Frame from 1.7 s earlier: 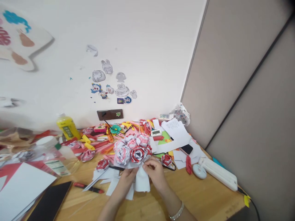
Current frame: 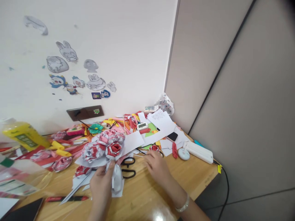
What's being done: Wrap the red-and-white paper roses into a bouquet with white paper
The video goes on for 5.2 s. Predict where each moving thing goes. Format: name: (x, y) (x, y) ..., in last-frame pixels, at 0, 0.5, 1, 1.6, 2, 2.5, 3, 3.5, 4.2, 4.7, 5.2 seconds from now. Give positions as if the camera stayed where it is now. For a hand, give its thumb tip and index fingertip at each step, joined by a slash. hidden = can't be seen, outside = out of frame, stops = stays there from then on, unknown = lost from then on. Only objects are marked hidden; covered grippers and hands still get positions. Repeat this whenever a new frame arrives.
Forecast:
paper rose bouquet in white wrap: (105, 152) (113, 151) (129, 155) (124, 154) (118, 154) (122, 154) (117, 153) (114, 153) (93, 156) (105, 145) (123, 145)
thin white string: hidden hidden hidden hidden (128, 167) (137, 184) (129, 166) (137, 156) (132, 157) (127, 158) hidden
left hand: (115, 160)/(115, 166) (121, 160)/(120, 166) (132, 165)/(134, 163) (127, 164)/(129, 162) (124, 162)/(125, 160) (128, 163)/(127, 160) (125, 162)/(126, 159) (123, 161)/(123, 161) (107, 160)/(108, 161) (115, 155)/(114, 154) (129, 156)/(128, 158)
right hand: (147, 162)/(143, 160) (159, 163)/(156, 166) (147, 166)/(145, 169) (133, 168)/(134, 172) (129, 168)/(133, 176) (130, 165)/(132, 171) (132, 167)/(133, 172) (147, 152)/(147, 159) (134, 174)/(132, 169) (137, 162)/(134, 166) (133, 157)/(135, 164)

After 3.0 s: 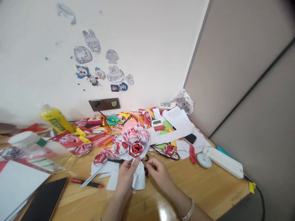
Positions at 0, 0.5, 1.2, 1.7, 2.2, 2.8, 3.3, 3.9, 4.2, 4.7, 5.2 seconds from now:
paper rose bouquet in white wrap: (133, 147) (129, 147) (110, 147) (122, 138) (139, 140) (153, 141) (165, 139) (171, 139) (168, 137) (161, 135) (150, 136)
thin white string: (144, 163) (152, 154) (147, 155) (143, 156) hidden hidden hidden hidden hidden hidden hidden
left hand: (140, 158)/(140, 155) (139, 157)/(137, 156) (124, 154)/(123, 154) (131, 151)/(130, 149) (145, 154)/(144, 155) (147, 156)/(126, 138) (150, 157)/(141, 143) (153, 158)/(153, 155) (153, 154)/(153, 144) (150, 155)/(154, 149) (150, 149)/(149, 152)
right hand: (146, 165)/(147, 170) (163, 152)/(162, 158) (149, 174)/(147, 168) (154, 162)/(150, 165) (150, 156)/(151, 163) (147, 156)/(150, 159) unknown

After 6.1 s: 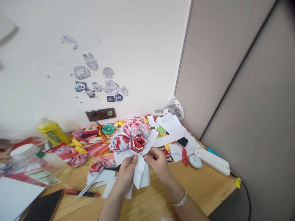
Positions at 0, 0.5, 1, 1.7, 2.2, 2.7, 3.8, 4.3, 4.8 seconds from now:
paper rose bouquet in white wrap: (135, 142) (132, 144) (137, 149) (139, 144) (141, 139) (139, 141) (141, 147) (184, 188) (144, 135)
left hand: (140, 155)/(140, 161) (139, 157)/(140, 162) (141, 168)/(140, 173) (143, 162)/(142, 169) (139, 157)/(139, 166) (139, 159)/(138, 165) (138, 170)/(138, 172) (164, 192)/(159, 200) (133, 159)/(138, 158)
right hand: (145, 156)/(145, 156) (144, 157)/(145, 164) unknown

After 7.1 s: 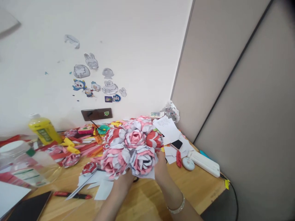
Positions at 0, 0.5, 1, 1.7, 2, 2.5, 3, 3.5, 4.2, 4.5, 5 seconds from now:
paper rose bouquet in white wrap: (132, 150) (118, 154) (124, 156) (143, 135) (139, 137) (138, 141) (137, 144) (140, 143) stops

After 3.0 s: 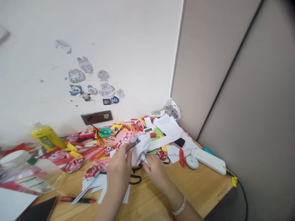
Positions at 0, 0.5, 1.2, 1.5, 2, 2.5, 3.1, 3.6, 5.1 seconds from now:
paper rose bouquet in white wrap: (136, 145) (140, 145) (140, 146) (139, 147) (139, 147) (140, 146) (140, 147) (137, 146) (147, 155)
left hand: (133, 150)/(131, 144) (134, 148)/(133, 143) (130, 156)/(130, 150) (129, 154)/(126, 154) (128, 156)/(125, 154) (127, 156)/(122, 154) (124, 156)/(123, 159) (127, 162)/(129, 156) unknown
right hand: (143, 161)/(142, 161) (145, 162)/(142, 161) (148, 161)/(144, 159) (146, 163)/(143, 166) (147, 162)/(144, 162) (147, 162)/(144, 164) (147, 165)/(143, 170) (150, 159)/(147, 158) (158, 163)/(158, 183)

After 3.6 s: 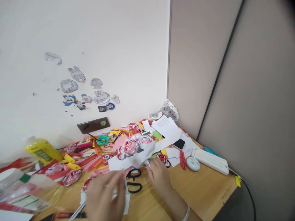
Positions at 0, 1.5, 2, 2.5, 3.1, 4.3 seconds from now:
paper rose bouquet in white wrap: (135, 152) (146, 161) (135, 162) (136, 157) (123, 163) (124, 162)
right hand: (149, 164)/(146, 164) (157, 169)/(159, 190) (141, 185)/(137, 170) (140, 173)/(138, 166) (136, 192)/(132, 178) (138, 177)/(138, 179)

